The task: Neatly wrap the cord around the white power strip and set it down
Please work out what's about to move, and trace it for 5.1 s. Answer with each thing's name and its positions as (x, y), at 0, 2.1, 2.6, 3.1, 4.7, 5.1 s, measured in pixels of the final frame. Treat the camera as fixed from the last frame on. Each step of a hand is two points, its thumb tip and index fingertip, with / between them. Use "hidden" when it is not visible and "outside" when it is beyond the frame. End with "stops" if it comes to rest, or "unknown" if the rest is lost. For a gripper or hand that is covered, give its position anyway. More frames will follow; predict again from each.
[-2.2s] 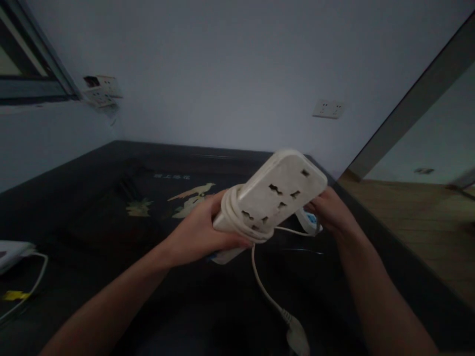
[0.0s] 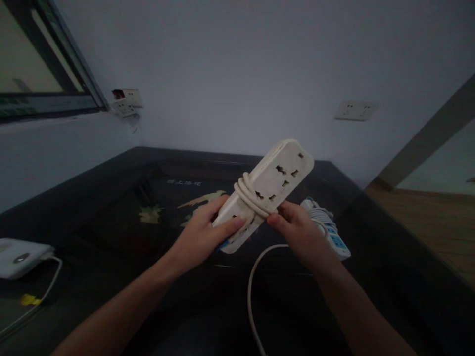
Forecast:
white power strip with cord: (261, 195) (194, 163) (236, 190) (278, 255) (265, 200) (206, 161)
left hand: (247, 216)/(243, 214) (192, 173)/(192, 174) (228, 202)/(227, 196) (263, 267)/(261, 253) (238, 221)/(239, 183) (198, 172)/(203, 165)
right hand: (259, 212)/(251, 206) (326, 208)/(321, 213) unknown

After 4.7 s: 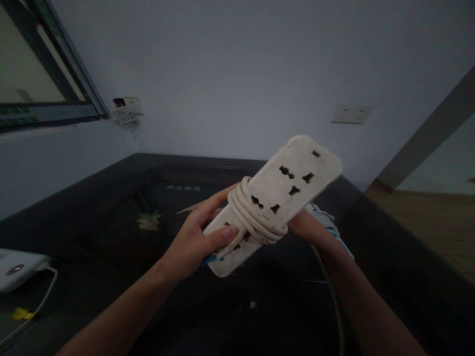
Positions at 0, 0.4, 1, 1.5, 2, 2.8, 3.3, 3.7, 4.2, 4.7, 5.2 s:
white power strip with cord: (266, 205) (206, 166) (218, 176) (236, 188) (224, 186) (189, 171) (209, 191) (229, 214) (254, 268) (289, 283) (277, 256)
left hand: (239, 226)/(239, 188) (197, 177)/(203, 170) (210, 185)/(210, 173) (225, 199)/(226, 183) (217, 193)/(221, 189) (189, 181)/(181, 166) (204, 202)/(202, 183) (223, 225)/(223, 205) (239, 279)/(253, 251) (246, 300)/(265, 233) (252, 264)/(247, 226)
right hand: (268, 210)/(277, 227) (269, 223)/(268, 227) (274, 240)/(271, 231) (244, 227)/(245, 238) (244, 234)/(237, 236) (225, 266)/(217, 259) (260, 247)/(251, 248) (274, 220)/(275, 221) (273, 210)/(286, 215) (272, 208)/(279, 217) (274, 192)/(284, 207)

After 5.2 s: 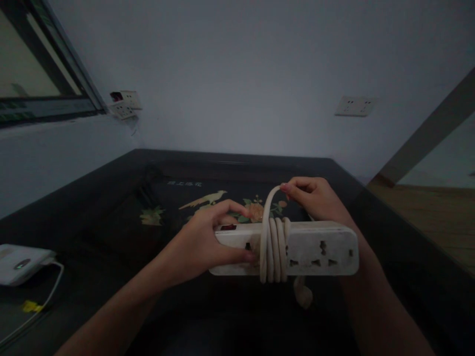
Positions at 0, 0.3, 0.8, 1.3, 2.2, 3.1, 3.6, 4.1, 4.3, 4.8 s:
white power strip with cord: (282, 249) (276, 237) (275, 239) (254, 183) (231, 179) (217, 177) (247, 227) (254, 272) (272, 265) (275, 248)
left hand: (257, 258)/(251, 220) (248, 228)/(247, 207) (245, 219)/(250, 205) (210, 180)/(220, 177) (207, 178)/(206, 171) (209, 181)/(203, 170) (237, 216)/(235, 207) (238, 238)/(240, 226) (239, 219)/(241, 212) (238, 217)/(239, 206)
right hand: (279, 186)/(288, 201) (284, 178)/(292, 194) (286, 177)/(292, 192) (250, 199)/(253, 218) (227, 242)/(219, 230) (268, 207)/(273, 212) (294, 200)/(293, 204) (275, 210)/(274, 213) (270, 204)/(266, 209) (254, 200)/(254, 202)

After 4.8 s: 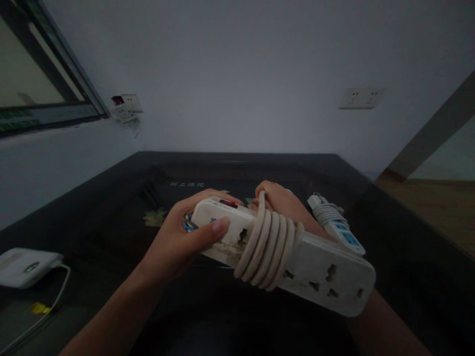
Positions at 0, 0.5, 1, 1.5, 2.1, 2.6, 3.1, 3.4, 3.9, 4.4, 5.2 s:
white power strip with cord: (276, 252) (261, 202) (239, 185) (232, 186) (236, 194) (237, 216) (241, 220) (241, 219) (232, 208) (225, 205) (233, 211)
left hand: (234, 222)/(237, 209) (206, 188)/(219, 188) (210, 184)/(208, 176) (221, 191)/(217, 179) (223, 191)/(221, 185) (236, 209)/(235, 205) (232, 198)/(230, 201) (230, 195)/(238, 193) (228, 190)/(231, 189) (227, 193)/(229, 193) (248, 209)/(229, 184)
right hand: (254, 200)/(255, 202) (239, 215)/(233, 205) (229, 222)/(225, 220) (229, 226)/(219, 218) (239, 222)/(232, 216) (239, 231)/(234, 220) (238, 212)/(236, 204) (240, 205)/(240, 198) (235, 212)/(235, 201) (239, 208)/(236, 199) (253, 187)/(249, 188)

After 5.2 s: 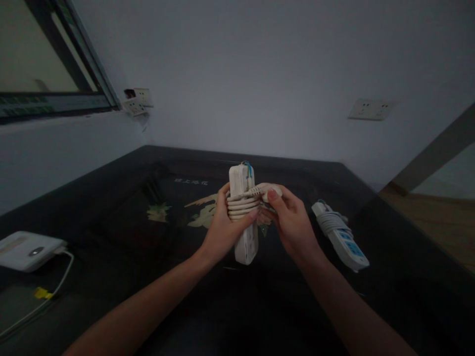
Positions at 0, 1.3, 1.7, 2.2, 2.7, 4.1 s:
white power strip with cord: (243, 212) (250, 231) (249, 228) (250, 224) (251, 223) (247, 219)
left hand: (259, 210)/(240, 184) (258, 209)/(253, 188) (255, 206)/(247, 185) (254, 206)/(240, 183) (257, 210)/(241, 185) (259, 214)/(243, 180)
right hand: (266, 189)/(260, 190) (273, 198)/(268, 191) (270, 193)/(265, 187) (267, 193)/(263, 186) (267, 193)/(265, 188) (264, 202)/(268, 196)

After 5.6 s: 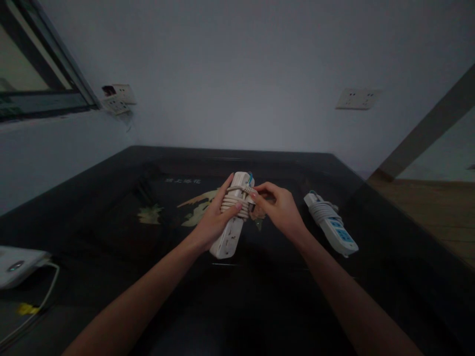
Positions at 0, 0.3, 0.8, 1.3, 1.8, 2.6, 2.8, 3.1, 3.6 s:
white power strip with cord: (233, 213) (235, 217) (234, 217) (233, 209) (224, 194) (215, 200) stops
left hand: (243, 202)/(233, 175) (240, 198)/(231, 178) (239, 197)/(234, 177) (233, 188)/(229, 171) (204, 173)/(208, 160) (190, 166)/(223, 171) (193, 167)/(223, 170) (196, 167)/(222, 171) (196, 166)/(214, 168)
right hand: (251, 193)/(250, 194) (253, 192)/(247, 185) (255, 190)/(246, 185) (251, 191)/(251, 173) (220, 216)/(219, 209) (215, 223)/(219, 210) (217, 221)/(222, 209) (217, 220)/(223, 210) (224, 219)/(229, 211)

